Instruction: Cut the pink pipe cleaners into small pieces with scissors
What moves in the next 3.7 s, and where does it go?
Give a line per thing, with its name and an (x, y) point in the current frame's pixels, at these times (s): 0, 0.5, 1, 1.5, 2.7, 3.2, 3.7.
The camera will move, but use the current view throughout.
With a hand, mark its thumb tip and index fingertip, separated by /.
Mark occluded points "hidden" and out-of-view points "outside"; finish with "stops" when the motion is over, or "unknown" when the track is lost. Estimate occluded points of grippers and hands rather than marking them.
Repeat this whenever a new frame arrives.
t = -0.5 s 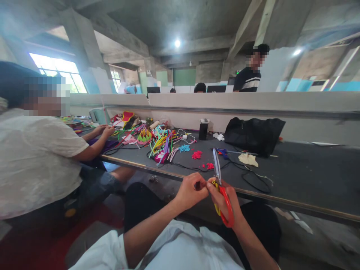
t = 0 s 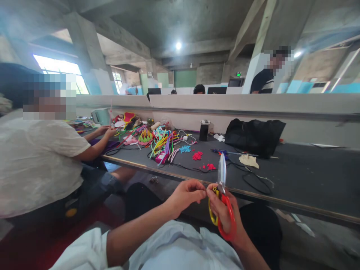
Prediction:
red and yellow handled scissors: (222, 194) (223, 199) (213, 209) (214, 209) hidden (227, 203) (225, 205)
small pink pipe cleaner piece: (206, 190) (205, 188) (204, 176) (207, 177) (210, 192) (212, 199) (206, 184)
left hand: (208, 194)/(206, 195) (207, 192)/(205, 194) (205, 181)/(204, 183) (208, 181)/(207, 184) (207, 199)/(209, 199) (208, 203)/(213, 205) (204, 188)/(204, 191)
right hand: (209, 192)/(207, 193) (209, 197)/(210, 195) (203, 205)/(205, 202) (207, 206)/(207, 205) unknown

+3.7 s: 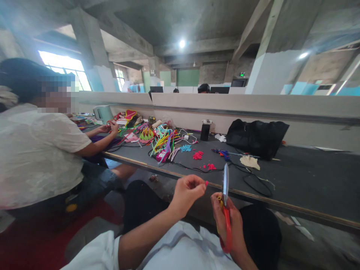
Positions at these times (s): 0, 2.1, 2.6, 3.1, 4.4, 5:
red and yellow handled scissors: (226, 205) hidden (222, 205) (217, 209) (210, 212) (211, 211)
small pink pipe cleaner piece: (206, 183) (207, 202) (208, 201) (204, 188) (203, 179) (206, 179)
left hand: (205, 187)/(205, 190) (206, 205)/(207, 207) (204, 207)/(206, 208) (204, 191)/(203, 193) (205, 183)/(202, 186) (207, 183)/(205, 186)

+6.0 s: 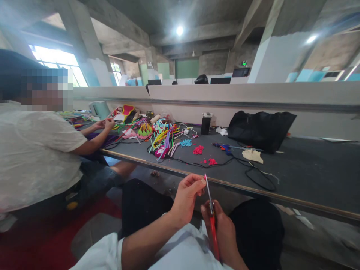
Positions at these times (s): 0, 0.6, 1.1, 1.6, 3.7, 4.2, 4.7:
red and yellow handled scissors: (212, 211) (216, 211) (213, 208) (213, 208) hidden (231, 204) (227, 208)
small pink pipe cleaner piece: (205, 178) (204, 178) (202, 179) (204, 179) (209, 203) (213, 199) (208, 186)
left hand: (206, 182)/(204, 185) (205, 182)/(204, 185) (200, 181)/(197, 188) (205, 182)/(202, 186) (208, 208)/(208, 209) (209, 202)/(211, 204) (206, 191)/(206, 194)
right hand: (203, 207)/(204, 210) (207, 205)/(205, 208) (205, 204)/(209, 202) (207, 204)/(209, 203) unknown

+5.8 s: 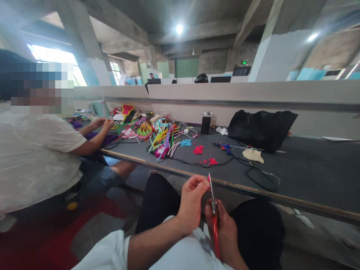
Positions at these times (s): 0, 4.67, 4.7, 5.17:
red and yellow handled scissors: (214, 210) (227, 219) (228, 219) (233, 205)
small pink pipe cleaner piece: (205, 161) hidden hidden (210, 173)
left hand: (209, 183)/(207, 186) (207, 161)/(205, 159) (207, 160)/(205, 158) (207, 175)/(209, 175)
right hand: (207, 206)/(207, 207) (219, 214)/(217, 214) (219, 214)/(217, 214) (220, 200)/(219, 197)

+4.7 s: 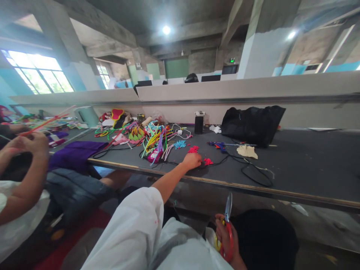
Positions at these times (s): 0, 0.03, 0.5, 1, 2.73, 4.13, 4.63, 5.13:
red and yellow handled scissors: (227, 224) (227, 223) (231, 208) hidden (227, 200) (212, 216) (221, 208) (224, 204)
small pink pipe cleaner piece: hidden hidden (205, 176) (210, 193) (207, 197) (195, 184) (203, 205) (207, 204)
left hand: (202, 162)/(200, 161) (202, 162)/(200, 160) (203, 178)/(204, 178) (211, 196)/(209, 197) (205, 202)/(205, 203) (198, 189)/(196, 192) (204, 211)/(204, 214) (203, 206)/(204, 208)
right hand: (217, 219)/(216, 219) (217, 219)/(216, 219) (218, 205)/(216, 200) unknown

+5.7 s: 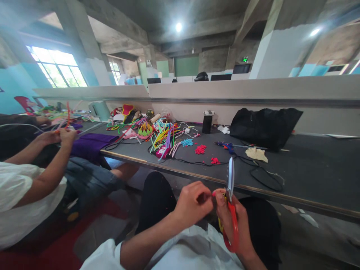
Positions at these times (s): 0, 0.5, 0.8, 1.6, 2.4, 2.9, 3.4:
red and yellow handled scissors: (230, 201) (214, 210) (214, 211) (214, 215) (215, 214) (232, 212) hidden
small pink pipe cleaner piece: (213, 194) (202, 176) (203, 178) (207, 178) (209, 179) (212, 202) (212, 204)
left hand: (210, 197)/(210, 201) (202, 181)/(201, 182) (204, 182)/(202, 184) (208, 184)/(206, 187) (210, 185)/(208, 186) (206, 207)/(209, 207) (211, 208)/(210, 209)
right hand: (217, 196)/(214, 197) (204, 206)/(208, 203) (205, 204)/(208, 204) (206, 207)/(207, 208) (208, 206)/(208, 211) (217, 205)/(214, 204) unknown

